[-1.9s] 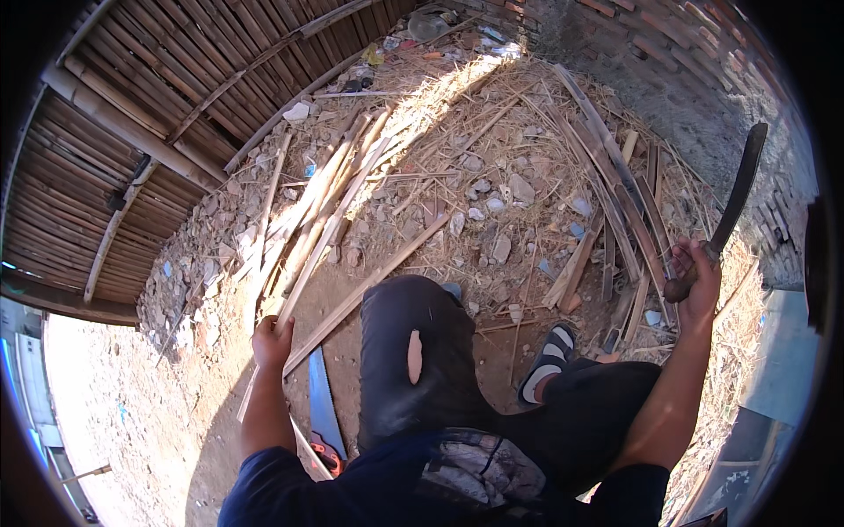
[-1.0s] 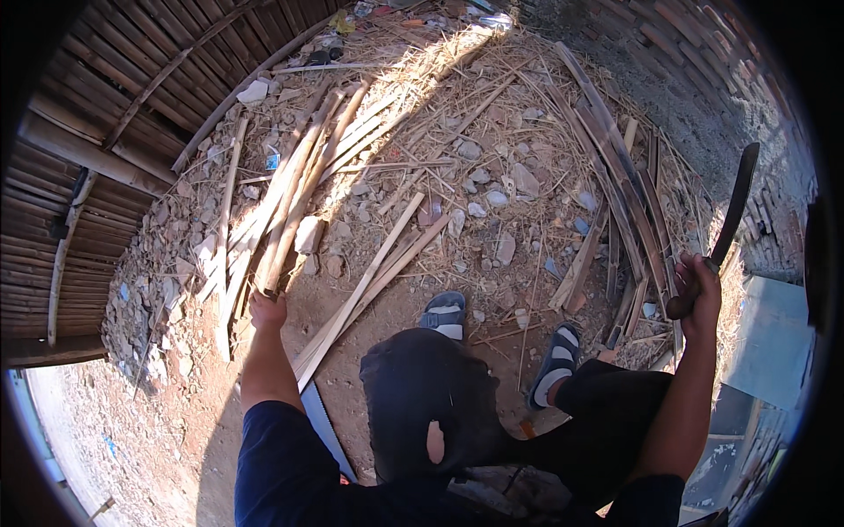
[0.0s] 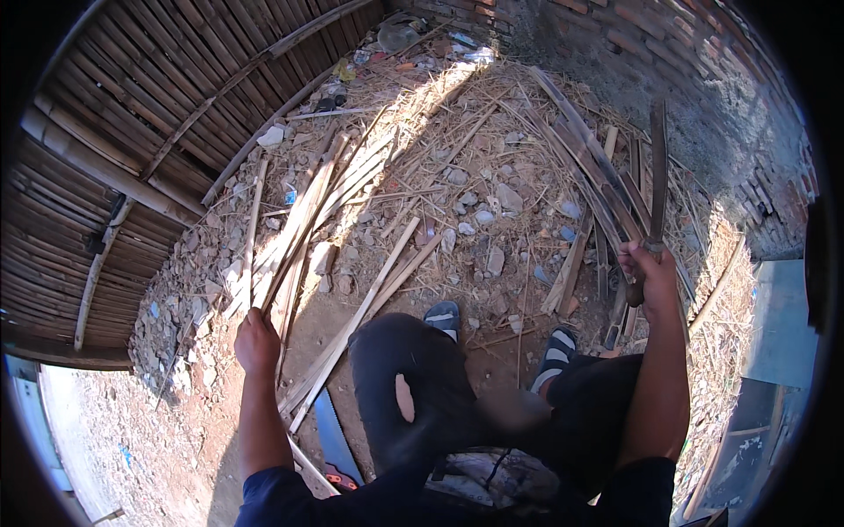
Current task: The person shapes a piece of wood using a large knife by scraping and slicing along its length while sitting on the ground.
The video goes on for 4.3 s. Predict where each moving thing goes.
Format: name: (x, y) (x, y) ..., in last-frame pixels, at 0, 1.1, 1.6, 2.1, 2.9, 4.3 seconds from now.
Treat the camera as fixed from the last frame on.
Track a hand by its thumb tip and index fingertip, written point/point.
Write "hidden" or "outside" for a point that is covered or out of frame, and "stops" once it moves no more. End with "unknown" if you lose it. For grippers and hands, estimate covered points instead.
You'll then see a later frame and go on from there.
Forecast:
large knife with wooden handle: (657, 204) (770, 267) (756, 226) (750, 238) (630, 228) (586, 245)
wide tan bamboo slat: (301, 224) (633, 219) (655, 193) (548, 146) (511, 185) (509, 156)
left hand: (265, 318)/(259, 318) (502, 280)/(502, 242) (768, 218)/(745, 186) (773, 143)/(724, 67) (701, 112)/(630, 124) (686, 2)/(667, 71)
right hand: (634, 243)/(634, 241) (738, 245)/(738, 245) (703, 253)/(705, 258) (715, 262)/(707, 259) (616, 310)/(611, 302) (591, 313)/(595, 303)

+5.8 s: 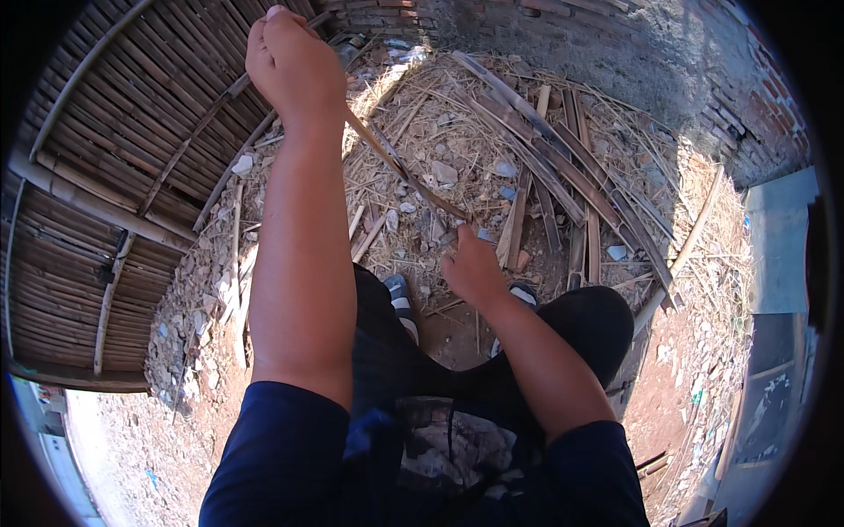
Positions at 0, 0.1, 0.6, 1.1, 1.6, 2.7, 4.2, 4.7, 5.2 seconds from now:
large knife with wooden handle: (422, 191) (417, 184) (418, 187) (430, 133) (445, 126) (446, 148) (431, 181) (486, 131) (441, 185)
wide tan bamboo slat: (365, 133) (360, 138) (366, 137) (365, 135) (362, 135) (374, 129) (394, 130) stops
left hand: (265, 18)/(292, 29) (249, 32)/(275, 37) (257, 26)/(284, 28) (241, 21)/(280, 31) (246, 24)/(278, 39) (275, 16)/(310, 32) outside/(340, 21) (291, 3)/(339, 23) (272, 16)/(334, 33)
right hand: (447, 255)/(462, 238) (446, 253)/(460, 238) (449, 247)/(462, 231) (441, 239)/(458, 218) (445, 228)/(462, 212) (453, 229)/(466, 215) (455, 245)/(471, 232) (465, 221)/(480, 211) (451, 240)/(464, 234)

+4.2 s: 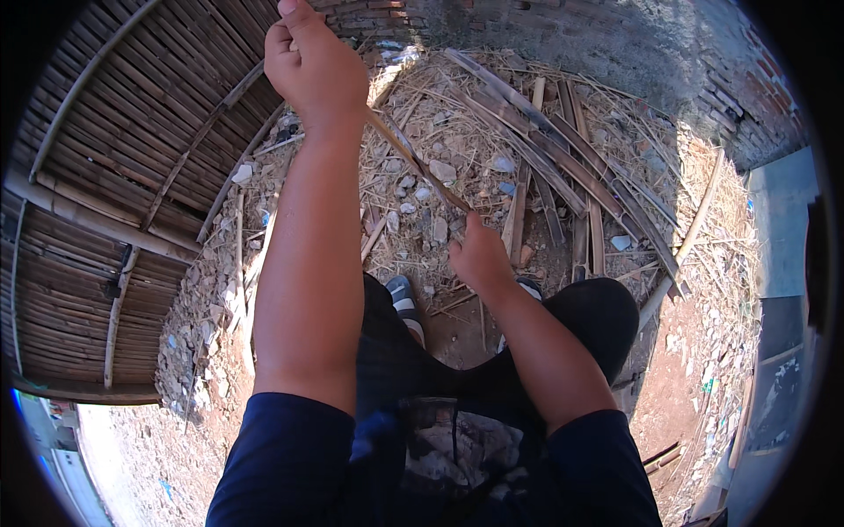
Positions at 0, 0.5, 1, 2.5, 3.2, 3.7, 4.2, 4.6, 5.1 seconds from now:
large knife with wooden handle: (427, 178) (479, 125) (437, 182) (437, 184) (449, 159) (511, 132) (504, 137) (467, 123) (398, 178)
wide tan bamboo slat: (381, 129) (378, 126) (375, 127) (381, 129) (369, 128) (340, 146) (314, 150) (329, 141) (327, 140)
left hand: (285, 4)/(320, 24) (267, 12)/(319, 26) (249, 25)/(314, 37) (254, 28)/(315, 45) (236, 33)/(298, 46) (183, 35)/(252, 42) (153, 70)/(215, 75) (188, 37)/(246, 49) (186, 42)/(243, 57)
right hand: (455, 242)/(470, 227) (462, 217)/(477, 206) (450, 237)/(463, 230) (447, 242)/(464, 232) (463, 230)/(468, 227) (501, 201)/(507, 197) (494, 206)/(499, 204) (450, 228)/(464, 212) (429, 249)/(440, 236)

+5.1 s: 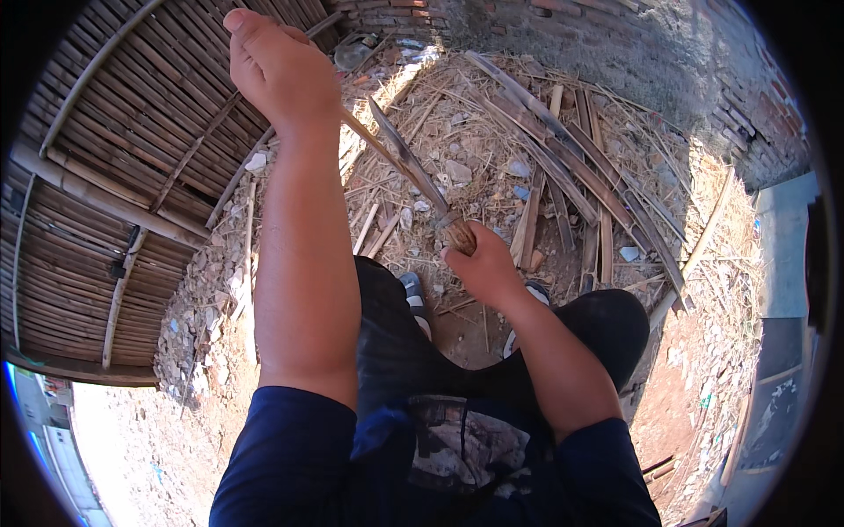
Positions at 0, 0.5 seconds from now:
large knife with wooden handle: (419, 175) (444, 220)
wide tan bamboo slat: (360, 130) (331, 139)
left hand: (223, 18)/(280, 40) (196, 48)/(255, 57)
right hand: (446, 247)/(457, 235) (459, 267)/(467, 263)

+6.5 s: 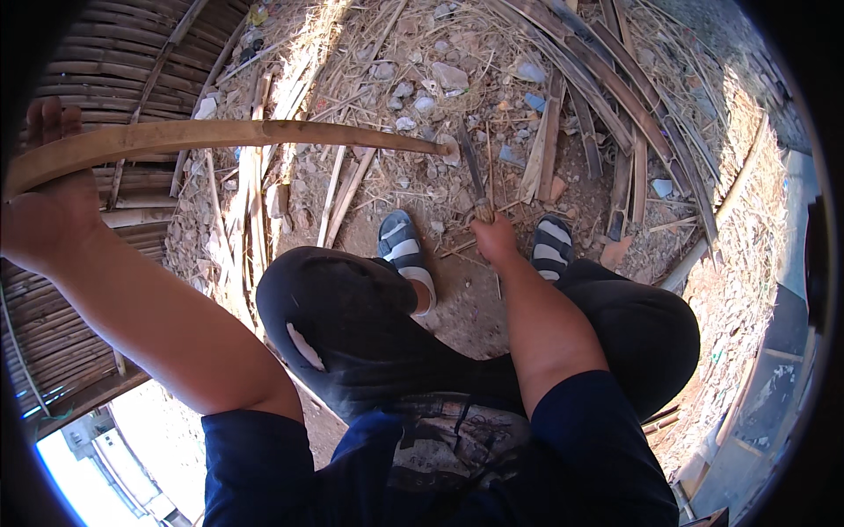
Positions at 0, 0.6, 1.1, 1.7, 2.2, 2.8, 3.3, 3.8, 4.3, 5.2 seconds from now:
large knife with wooden handle: (475, 178) (474, 173) (475, 161) (468, 191) (468, 183) (468, 192) (468, 173) (468, 188) (463, 129) (470, 149)
wide tan bamboo slat: (244, 133) (258, 144) (258, 145) (260, 146) (261, 144) (262, 144) (255, 144) (255, 149) stops
right hand: (473, 223)/(477, 223) (478, 224)/(484, 220) (477, 214)/(484, 209) (472, 235)/(485, 225) (470, 228)/(472, 229) (477, 236)/(488, 228) (472, 224)/(483, 215) (479, 238)/(491, 232) (465, 202)/(477, 192) (468, 216)/(481, 205)

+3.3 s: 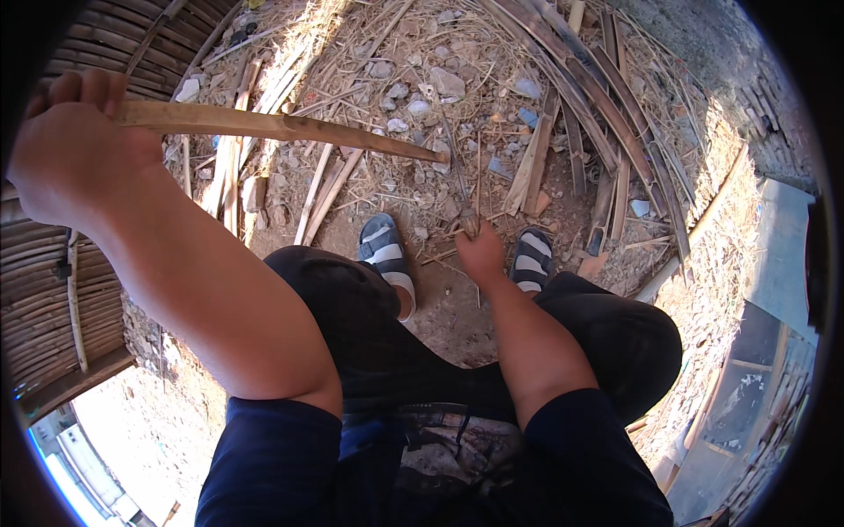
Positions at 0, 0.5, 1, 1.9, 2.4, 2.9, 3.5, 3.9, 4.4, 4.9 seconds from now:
large knife with wooden handle: (460, 182) (456, 197) (462, 137) (465, 158) (461, 182) (476, 149) (464, 181) (448, 86) (448, 76) (350, 171)
wide tan bamboo slat: (268, 125) (268, 130) (263, 133) (263, 134) (260, 136) (265, 134) (255, 133) (213, 147) (170, 158) (167, 164)
right hand: (461, 232)/(471, 224) (463, 247)/(474, 241) (457, 211)/(469, 201) (457, 225)/(470, 214) (457, 229)/(468, 224) (459, 207)/(472, 202) (457, 229)/(468, 223) (438, 170)/(448, 163) (437, 174)/(450, 161) (380, 246)/(392, 226)

